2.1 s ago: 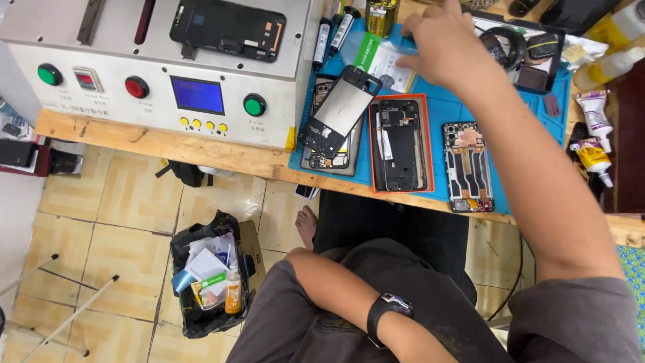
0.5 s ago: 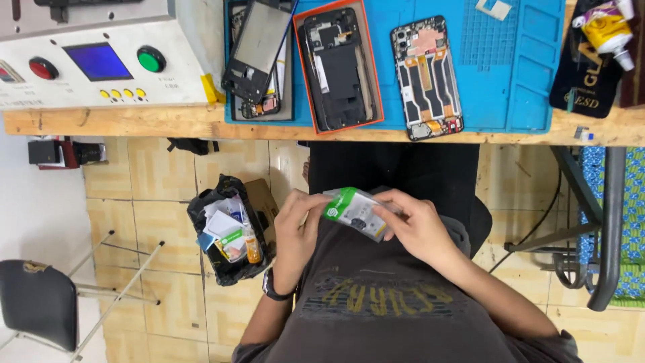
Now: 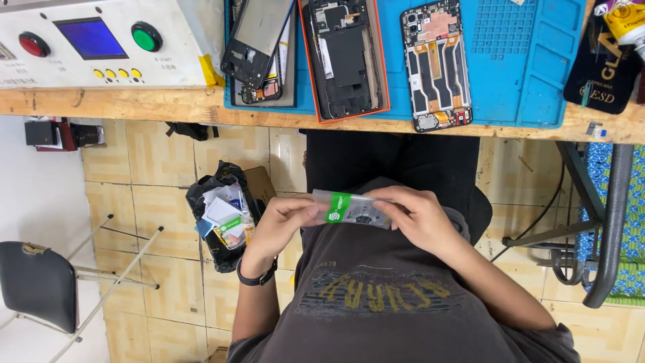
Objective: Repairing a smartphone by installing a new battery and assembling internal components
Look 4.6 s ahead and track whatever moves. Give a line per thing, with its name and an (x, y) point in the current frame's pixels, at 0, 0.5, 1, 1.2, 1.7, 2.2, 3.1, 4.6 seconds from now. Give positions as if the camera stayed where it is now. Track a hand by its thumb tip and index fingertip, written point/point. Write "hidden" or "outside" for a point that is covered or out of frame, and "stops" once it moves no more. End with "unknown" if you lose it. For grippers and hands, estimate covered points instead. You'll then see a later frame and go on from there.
phone battery with yellow edges: (358, 211) (356, 201) (351, 197) (328, 186) (305, 192) (293, 196) (303, 204) (327, 199)
clear plastic sleeve with green label: (349, 209) (348, 200) (345, 197) (341, 188) (287, 176) (241, 204) (223, 249) (223, 249)
left hand: (314, 204)/(326, 200) (329, 202)/(336, 194) (339, 200)/(339, 192) (300, 192)/(300, 189) (284, 195)/(286, 192) (245, 212)/(243, 207) (285, 194)/(286, 188) (310, 183)/(307, 181)
right hand: (380, 200)/(367, 193) (378, 194)/(366, 187) (369, 191)/(357, 186) (367, 185)/(354, 181) (323, 174)/(316, 177) (297, 196)/(295, 195) (312, 201)/(310, 196) (325, 194)/(325, 188)

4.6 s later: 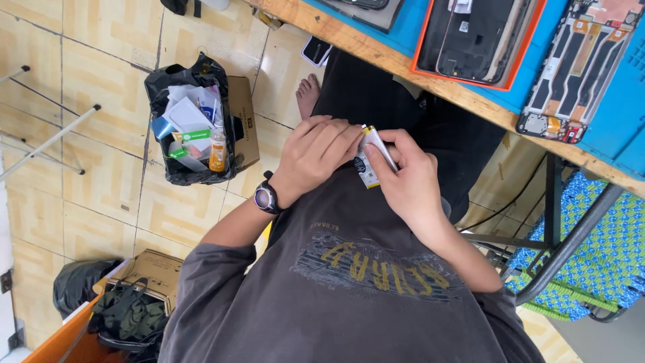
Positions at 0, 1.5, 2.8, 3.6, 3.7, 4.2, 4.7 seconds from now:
phone battery with yellow edges: (373, 156) (356, 165) (366, 139) (383, 156) stops
left hand: (362, 131)/(359, 126) (194, 100)/(188, 108) (360, 140)/(358, 133) (375, 139)/(370, 129) (376, 139)/(373, 130) (381, 148)/(378, 135) (383, 153)/(373, 119)
right hand: (368, 148)/(369, 141) (355, 158)/(356, 152) (373, 142)/(375, 135) (378, 150)/(376, 142) (379, 151)/(378, 143) (379, 154)/(377, 147) (383, 156)/(380, 149)

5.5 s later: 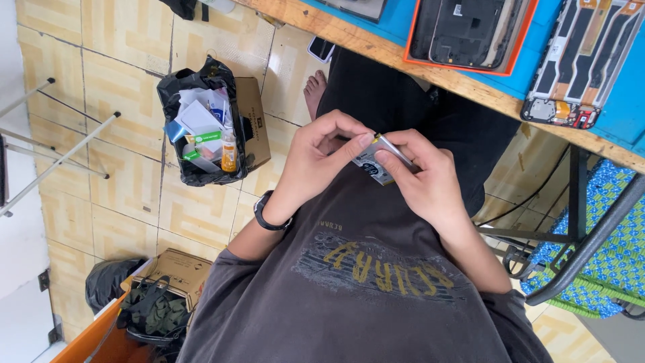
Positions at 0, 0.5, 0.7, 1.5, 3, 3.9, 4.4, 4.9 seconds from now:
phone battery with yellow edges: (381, 158) (384, 153) (380, 152) (371, 151) (378, 180) (401, 189) (406, 188) (410, 191)
blue protective film: hidden hidden hidden hidden (391, 189) (400, 195) (405, 192) (408, 195)
left hand: (371, 138)/(370, 129) (357, 148)/(358, 132) (352, 149)/(355, 140) (357, 148)/(367, 147) (389, 192)/(385, 181) (407, 176)/(405, 169) (397, 181)/(405, 160) (410, 176)/(410, 172)
right hand: (381, 153)/(377, 146) (388, 147)/(386, 139) (387, 146)/(386, 138) (357, 181)/(364, 122) (395, 174)/(370, 189) (404, 173)/(386, 192) (418, 181)/(385, 201) (423, 180)/(377, 188)

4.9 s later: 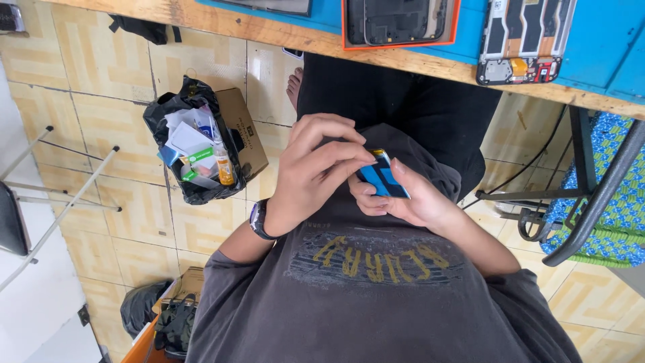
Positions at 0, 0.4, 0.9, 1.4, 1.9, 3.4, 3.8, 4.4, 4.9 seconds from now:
phone battery with yellow edges: (381, 174) (381, 174) (392, 159) (381, 175) (381, 172) (411, 181) (420, 191) (424, 193) (409, 189)
blue protective film: (380, 178) (381, 177) (390, 161) (380, 180) (380, 179) hidden (406, 197) (412, 201) (401, 197)
left hand: (377, 159)/(374, 156) (376, 159)/(375, 145) (396, 129)/(400, 130) (380, 160)/(383, 145) (392, 177)/(388, 144) (401, 180)/(409, 166) (408, 184)/(413, 170) (402, 182)/(414, 184) (391, 176)/(404, 172)
right hand: (393, 160)/(351, 177) (396, 160)/(354, 174) (407, 139)/(358, 147) (397, 167)/(366, 180) (409, 162)/(362, 167) (413, 188)/(410, 169) (415, 195)/(425, 181) (418, 198)/(429, 184) (416, 201)/(423, 176)

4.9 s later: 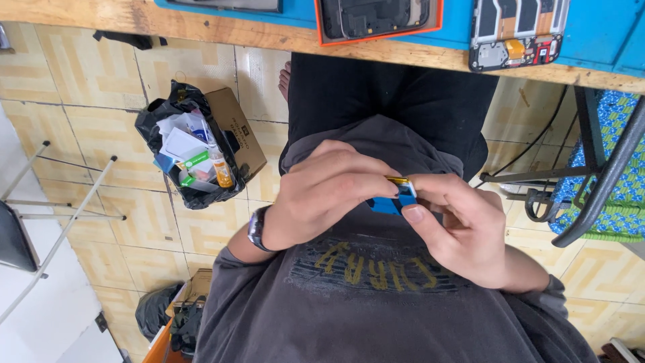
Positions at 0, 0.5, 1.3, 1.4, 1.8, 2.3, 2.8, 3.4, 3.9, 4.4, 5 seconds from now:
phone battery with yellow edges: (395, 196) (371, 197) (357, 138) (360, 137) (361, 138) (368, 138) (372, 144) (373, 148) (370, 141) (385, 132) (387, 114)
blue protective film: (388, 205) (371, 208) (358, 138) (360, 137) (361, 138) (366, 139) (369, 148) (370, 153) (368, 146) (374, 140) (251, 117)
left hand: (373, 186)/(386, 181) (377, 191)/(392, 189) (389, 167)/(355, 167) (387, 162)/(361, 170) (381, 171)/(368, 168) (388, 167)/(383, 161) (401, 164)/(394, 154) (399, 163)/(395, 155) (395, 160)/(391, 153) (366, 150)/(365, 148) (229, 151)/(227, 152)
right hand: (405, 205)/(411, 179) (399, 204)/(389, 187) (390, 172)/(395, 163) (393, 168)/(398, 164) (394, 171)/(402, 165) (402, 172)/(412, 157) (407, 172)/(423, 150) (418, 168)/(428, 151) (411, 164)/(422, 147) (426, 151)/(435, 136) (435, 134)/(442, 120)

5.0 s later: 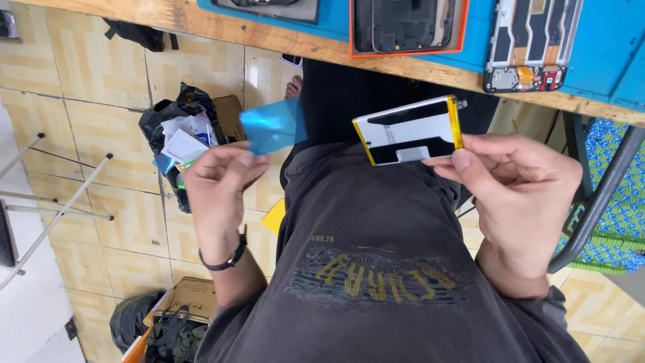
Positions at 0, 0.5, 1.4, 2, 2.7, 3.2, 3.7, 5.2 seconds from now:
phone battery with yellow edges: (409, 132) (379, 166) (512, 209) outside outside outside outside outside
blue protective film: (273, 126) (195, 167) (195, 167) (195, 167) (195, 167) hidden hidden hidden
open phone chassis with flex cables: (530, 38) (530, 38) (530, 38) (542, 39) (598, 16) outside outside outside
left hand: (250, 156)/(248, 156) (165, 175)/(169, 183) (487, 230)/(504, 205) outside (569, 58)/outside (526, 44)/outside (516, 32)/outside outside
right hand: (453, 154)/(461, 141) (427, 176)/(424, 160) (501, 259)/(489, 153) outside outside (634, 85)/outside (600, 52)/outside (597, 107)/(627, 63)

